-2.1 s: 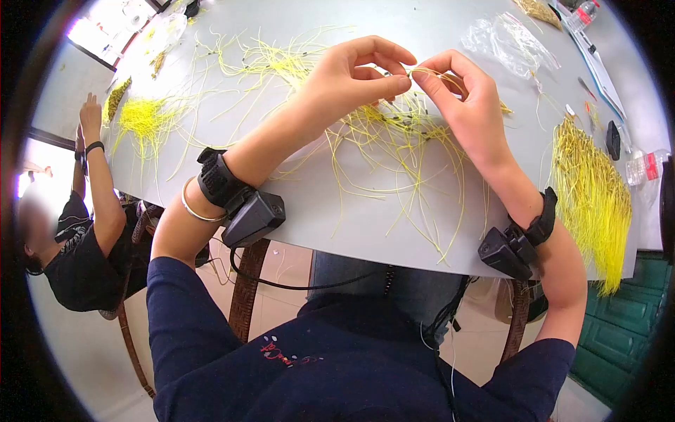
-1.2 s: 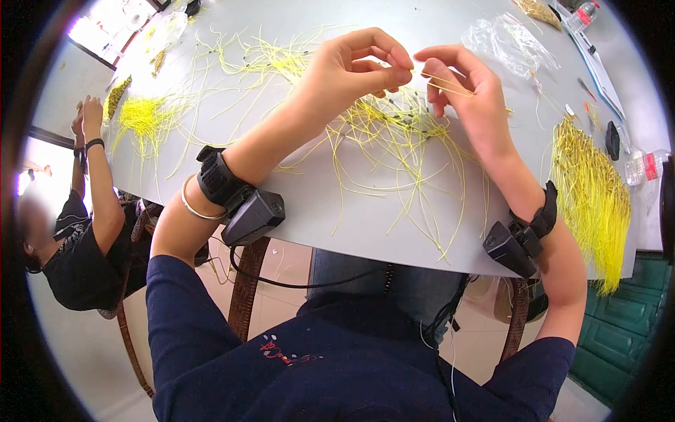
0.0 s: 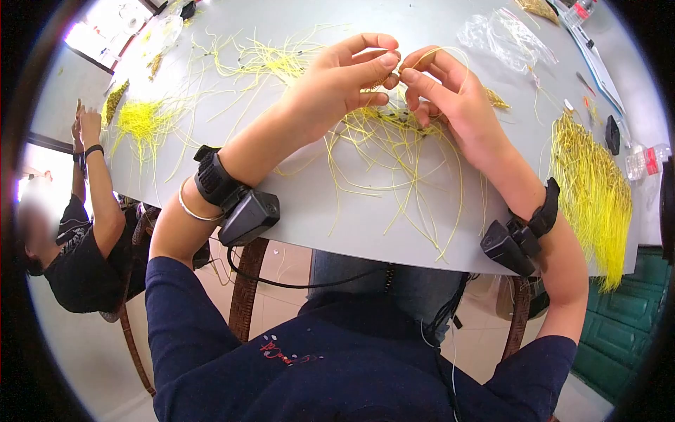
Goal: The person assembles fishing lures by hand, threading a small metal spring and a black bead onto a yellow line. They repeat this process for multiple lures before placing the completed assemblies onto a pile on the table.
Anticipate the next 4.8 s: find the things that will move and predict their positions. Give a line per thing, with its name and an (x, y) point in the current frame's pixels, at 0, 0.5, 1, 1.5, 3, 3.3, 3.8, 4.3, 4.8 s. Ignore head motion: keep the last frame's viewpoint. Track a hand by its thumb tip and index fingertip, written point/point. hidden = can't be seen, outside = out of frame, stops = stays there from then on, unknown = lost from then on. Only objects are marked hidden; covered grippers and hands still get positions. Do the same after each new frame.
left hand: (393, 60)/(397, 55) (392, 53)/(404, 54) (404, 73)/(405, 68) (400, 75)/(397, 69) (399, 79)/(397, 74) (396, 79)/(394, 74) (397, 68)/(393, 66) (398, 63)/(396, 64) (401, 67)/(400, 68)
right hand: (406, 71)/(406, 77) (409, 67)/(415, 73) (406, 75)/(410, 82) (402, 79)/(409, 80) (406, 81)/(406, 81) (406, 87)/(407, 84) (422, 63)/(419, 58) (406, 74)/(407, 73) (400, 77)/(409, 77)

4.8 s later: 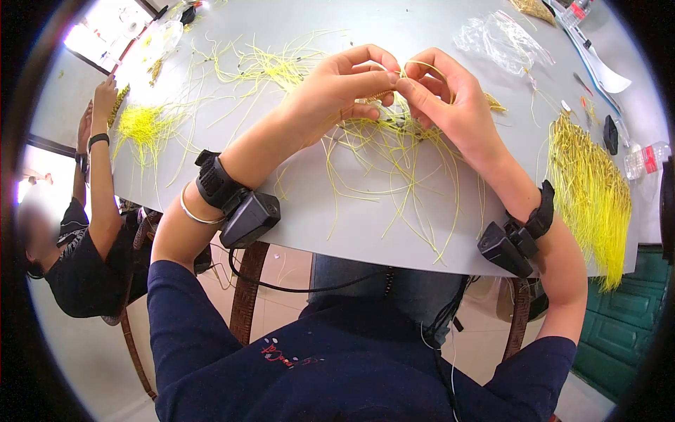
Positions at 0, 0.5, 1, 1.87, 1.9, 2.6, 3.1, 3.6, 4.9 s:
right hand: (397, 84)/(405, 83) (400, 81)/(406, 84) (399, 85)/(404, 84) (402, 79)/(404, 83) (401, 79)/(403, 84) (401, 82)/(414, 82) (408, 75)/(408, 79) (403, 86)/(405, 88) (477, 49)/(458, 63)

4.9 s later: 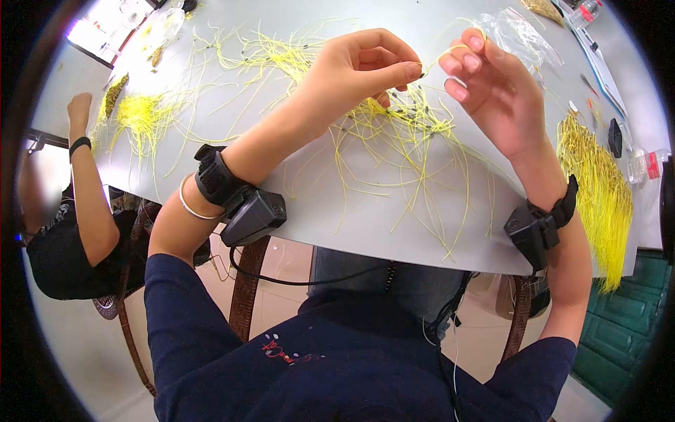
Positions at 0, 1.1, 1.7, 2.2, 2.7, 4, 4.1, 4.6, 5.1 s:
yellow line lure with gold spring and black bead: (424, 73) (421, 68) (417, 74) (413, 71) (417, 71) (437, 118) (434, 123) (440, 101) (438, 94)
left hand: (419, 72)/(415, 67) (415, 74)/(415, 68) (411, 77)/(412, 69) (414, 67)/(407, 63) (413, 67)/(410, 62) (446, 126)/(461, 98) (449, 132)/(463, 110) (438, 98)/(417, 116) (429, 99)/(419, 103)
right hand: (497, 43)/(478, 56) (432, 72)/(419, 73) (423, 75)/(417, 76) (421, 81)/(415, 85) (432, 78)/(420, 83) (526, 23)/(528, 40) (523, 23)/(523, 42) (493, 34)/(479, 49) (493, 38)/(482, 44)

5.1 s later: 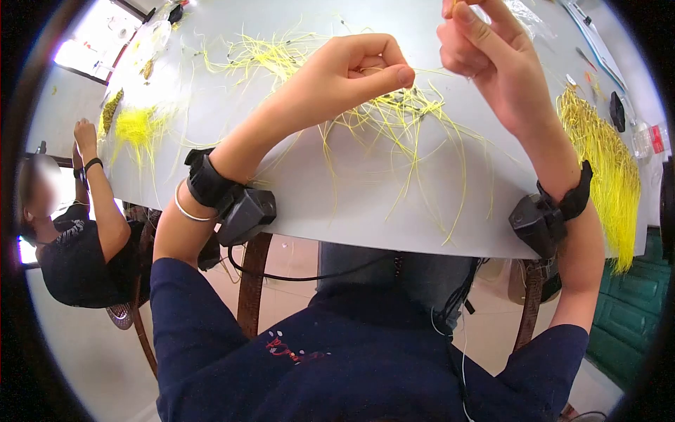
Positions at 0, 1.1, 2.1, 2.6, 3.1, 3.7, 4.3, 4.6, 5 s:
yellow line lure with gold spring and black bead: (418, 71) (407, 56) (423, 115) (408, 59) (407, 29) hidden hidden hidden hidden
left hand: (410, 77)/(401, 83) (399, 53)/(400, 52) (417, 138)/(446, 89) (410, 75)/(395, 71) (398, 51)/(393, 61) (475, 187)/(472, 181) (586, 184)/(588, 180) (603, 184)/(603, 184) (593, 154)/(594, 156)
right hand: (466, 5)/(455, 14) (423, 57)/(418, 50) (415, 68)/(410, 60) (443, 22)/(435, 24) outside unknown

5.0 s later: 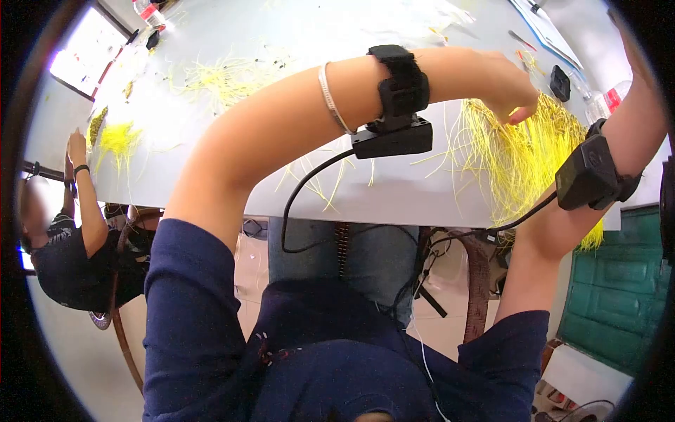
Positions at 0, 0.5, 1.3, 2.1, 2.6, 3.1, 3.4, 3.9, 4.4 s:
yellow line lure with gold spring and black bead: hidden hidden hidden hidden (530, 93) (594, 279) hidden hidden hidden
left hand: (507, 116)/(510, 118) (500, 131)/(502, 128) (495, 106)/(500, 107) (507, 134)/(504, 138) (463, 121)/(455, 119) (417, 285)/(410, 269) outside/(288, 413) outside (119, 233)/(117, 223)

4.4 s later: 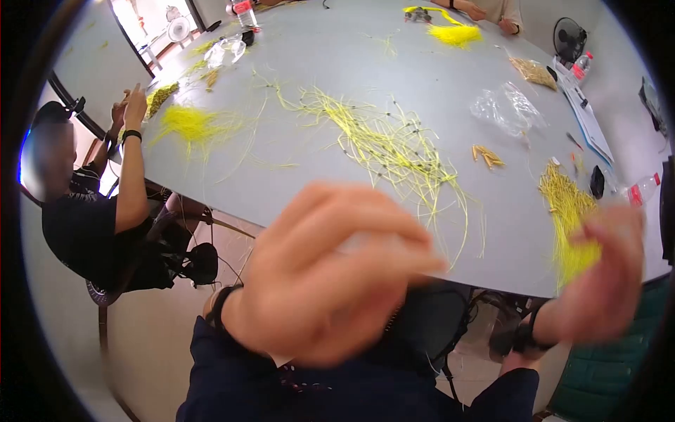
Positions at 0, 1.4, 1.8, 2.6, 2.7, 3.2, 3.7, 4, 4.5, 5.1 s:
yellow line with black bead: hidden (410, 126) (502, 139) (466, 154) stops
small gold metal spring: hidden hidden (487, 157) (458, 152) (461, 155) (462, 156) hidden hidden hidden (470, 170)
left hand: (407, 272)/(423, 262) (398, 131)/(397, 124) (476, 158)/(479, 156) (464, 140)/(466, 134) (465, 142)/(466, 133) (464, 155)/(466, 137) (463, 157)/(468, 129) unknown
right hand: (578, 255)/(580, 234) (545, 108)/(542, 112) (511, 131)/(506, 136) (470, 156)/(470, 163) (471, 155)/(471, 164) (469, 160)/(473, 168) (468, 164)/(471, 170) (467, 162)/(470, 169) (473, 154)/(466, 158) (472, 157)/(473, 167)

